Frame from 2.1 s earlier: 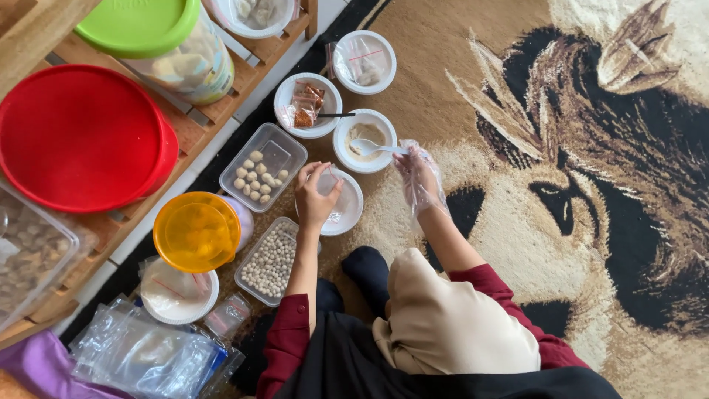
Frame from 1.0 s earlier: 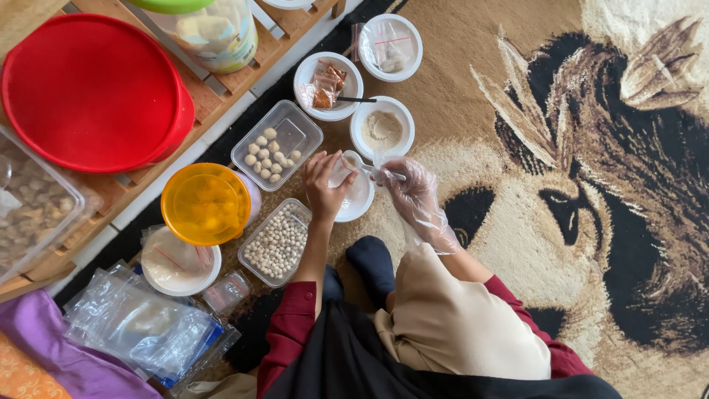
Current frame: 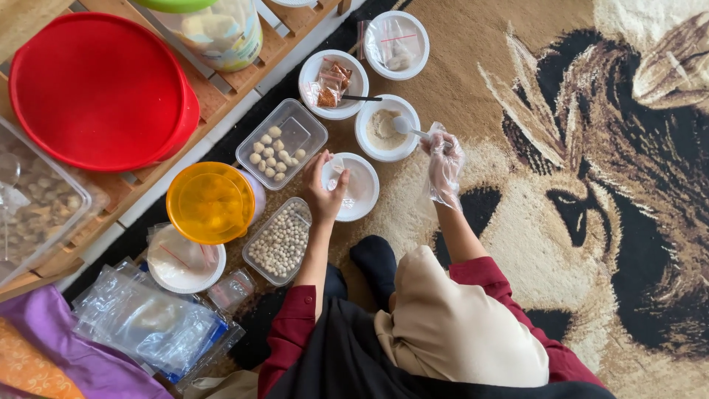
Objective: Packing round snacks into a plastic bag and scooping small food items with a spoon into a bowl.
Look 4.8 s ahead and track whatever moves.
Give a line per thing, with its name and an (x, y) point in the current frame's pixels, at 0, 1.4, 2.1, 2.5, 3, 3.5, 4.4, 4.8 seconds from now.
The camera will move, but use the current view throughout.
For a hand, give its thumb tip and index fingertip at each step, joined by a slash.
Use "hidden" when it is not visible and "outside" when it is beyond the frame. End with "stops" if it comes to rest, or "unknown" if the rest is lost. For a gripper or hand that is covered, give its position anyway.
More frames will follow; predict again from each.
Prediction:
white plastic spoon: (410, 130) (371, 163) (383, 151) (395, 137) (406, 132) (395, 134) (388, 144) (372, 159)
left hand: (348, 171)/(326, 152) (357, 179)/(339, 157) (347, 182)/(330, 164) (336, 175)/(332, 162) (336, 178)/(329, 164) (348, 180)/(337, 164) (348, 180)/(333, 159) (347, 180)/(332, 158)
right hand: (436, 132)/(431, 136) (401, 153)/(399, 156) (401, 152)/(397, 153) (425, 139)/(419, 143) (433, 136)/(429, 141) (422, 138)/(420, 145) (420, 147)/(416, 149) (407, 148)/(407, 154)

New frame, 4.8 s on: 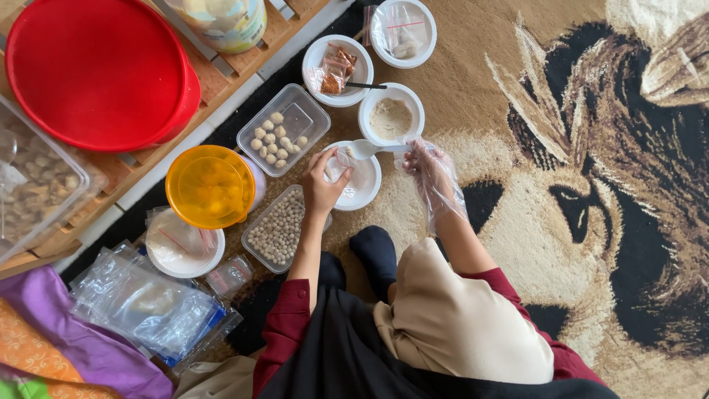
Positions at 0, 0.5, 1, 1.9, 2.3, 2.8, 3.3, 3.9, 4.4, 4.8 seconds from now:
white plastic spoon: (378, 149) (371, 158) (362, 171) (400, 130) (412, 119) (413, 121) (412, 118) (413, 122) (384, 146) (375, 153)
right hand: (414, 139)/(413, 144) (396, 153)/(392, 156) (380, 185)/(372, 178) (429, 128)/(422, 134) (432, 123)/(426, 126) (441, 122)/(438, 127) (436, 124)/(429, 129) (442, 130)/(441, 133) (421, 147)/(420, 148) (410, 150)/(411, 152)

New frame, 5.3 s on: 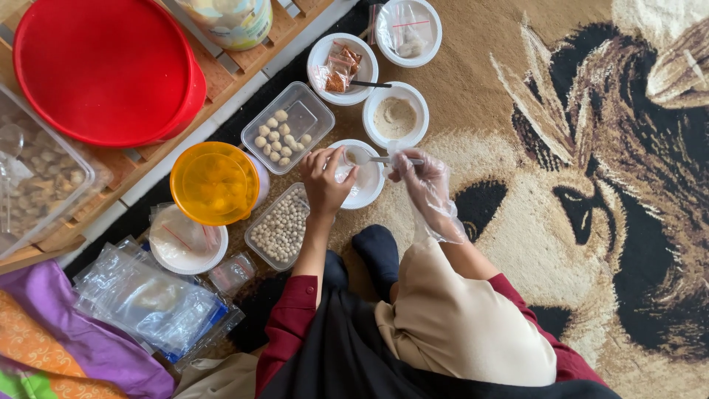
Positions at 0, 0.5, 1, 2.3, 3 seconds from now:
white plastic spoon: (374, 158) (364, 171) (402, 125) (415, 112) (399, 116)
small clear plastic bag: (345, 167) (345, 168) (326, 163) stops
left hand: (357, 167)/(342, 146) (357, 166)/(341, 145) (340, 158)/(320, 144) (342, 160)/(323, 145) (343, 163)/(324, 148)
right hand: (395, 156)/(391, 159) (380, 186)/(374, 181) (424, 133)/(418, 136) (444, 120)/(442, 124) (428, 124)/(423, 125)

